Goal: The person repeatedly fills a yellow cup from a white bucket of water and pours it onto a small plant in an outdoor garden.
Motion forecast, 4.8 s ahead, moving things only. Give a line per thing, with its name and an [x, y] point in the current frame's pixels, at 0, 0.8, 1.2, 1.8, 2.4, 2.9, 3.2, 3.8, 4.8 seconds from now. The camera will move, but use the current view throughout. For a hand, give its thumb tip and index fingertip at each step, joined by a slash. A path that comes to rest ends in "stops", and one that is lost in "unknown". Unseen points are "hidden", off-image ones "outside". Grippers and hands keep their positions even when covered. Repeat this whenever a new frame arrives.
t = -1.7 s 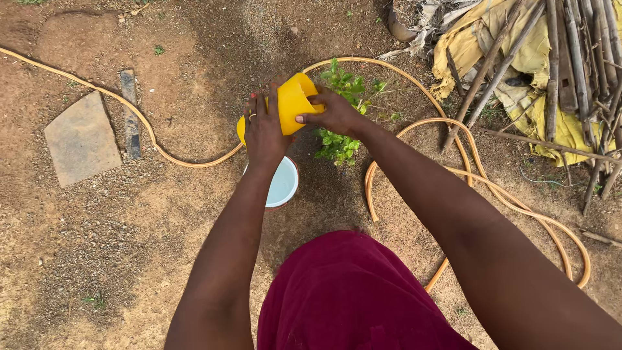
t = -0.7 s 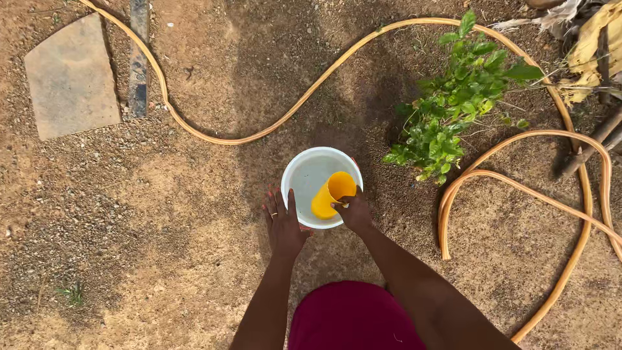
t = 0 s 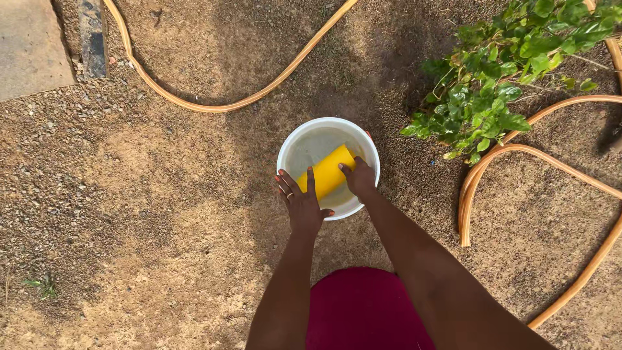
yellow plastic cup: [326, 173] [332, 175] [359, 149] [454, 143] hidden hidden hidden hidden hidden
left hand: [334, 212]/[308, 165] [324, 214]/[308, 174] [323, 230]/[300, 187] [444, 214]/[375, 107] unknown
right hand: [338, 166]/[352, 161] [333, 188]/[342, 179] [360, 177]/[370, 162] [479, 197]/[515, 154] unknown

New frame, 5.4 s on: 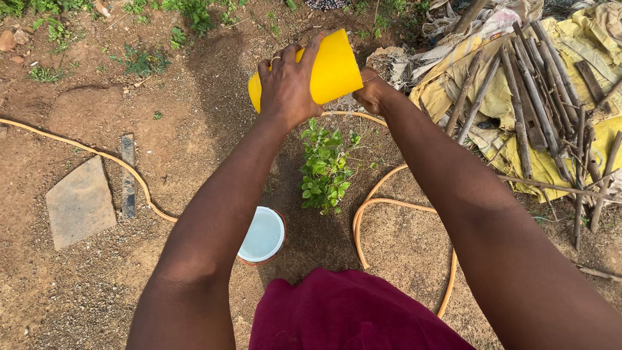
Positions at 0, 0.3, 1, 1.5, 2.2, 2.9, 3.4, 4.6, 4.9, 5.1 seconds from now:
yellow plastic cup: [306, 75] [303, 76] [304, 79] [306, 81] [306, 82] [303, 86] [297, 88] [294, 93] stops
left hand: [319, 116]/[317, 33] [317, 115]/[316, 33] [317, 119]/[315, 38] [317, 118]/[320, 40] [317, 122]/[321, 41] [313, 125]/[318, 46] [309, 127]/[313, 48] [308, 130]/[309, 55] stops
right hand: [345, 81]/[346, 82] [342, 79]/[342, 84] [341, 77]/[338, 82] [343, 79]/[344, 81] [346, 88]/[342, 87] [345, 101]/[342, 88] [340, 101]/[337, 93] [332, 95]/[333, 97] [336, 97]/[332, 97] [336, 98]/[336, 93]

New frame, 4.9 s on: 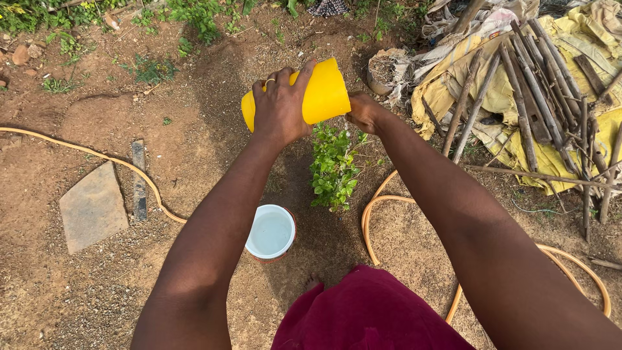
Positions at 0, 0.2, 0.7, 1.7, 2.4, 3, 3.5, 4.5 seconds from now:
left hand: [309, 133]/[311, 60] [310, 133]/[311, 61] [309, 134]/[312, 61] [307, 136]/[312, 64] [310, 139]/[310, 65] [305, 138]/[309, 67] [307, 141]/[313, 71] [310, 138]/[322, 67]
right hand: [338, 101]/[334, 102] [338, 102]/[338, 98] [339, 104]/[339, 99] [335, 106]/[347, 100] [332, 106]/[337, 104] [329, 112]/[330, 111] [332, 108]/[332, 108] [339, 107]/[337, 109]

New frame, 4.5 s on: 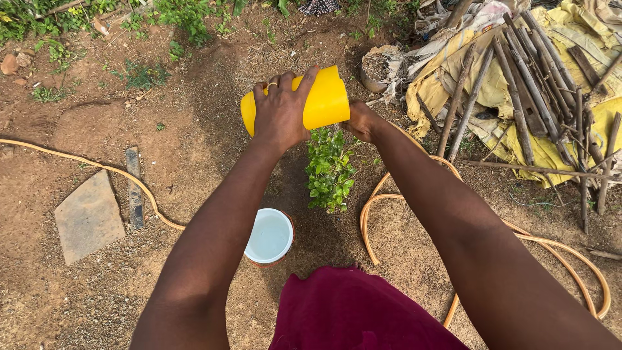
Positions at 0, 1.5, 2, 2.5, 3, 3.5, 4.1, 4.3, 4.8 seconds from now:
right hand: [333, 106]/[332, 108] [334, 102]/[335, 104] [337, 108]/[335, 107] [336, 106]/[340, 101] [324, 105]/[330, 104] [321, 109]/[322, 109] [326, 111]/[324, 110] [330, 110]/[328, 108] [337, 115]/[334, 99]

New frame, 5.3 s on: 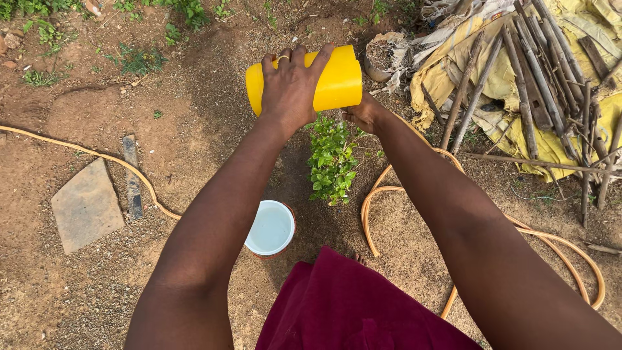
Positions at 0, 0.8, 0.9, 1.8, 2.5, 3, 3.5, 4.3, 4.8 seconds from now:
left hand: [308, 114]/[330, 43] [308, 113]/[332, 41] [309, 114]/[332, 40] [311, 113]/[335, 40] [313, 111]/[336, 43] [312, 112]/[336, 44] [310, 112]/[336, 46] [311, 106]/[344, 48] [310, 106]/[344, 52]

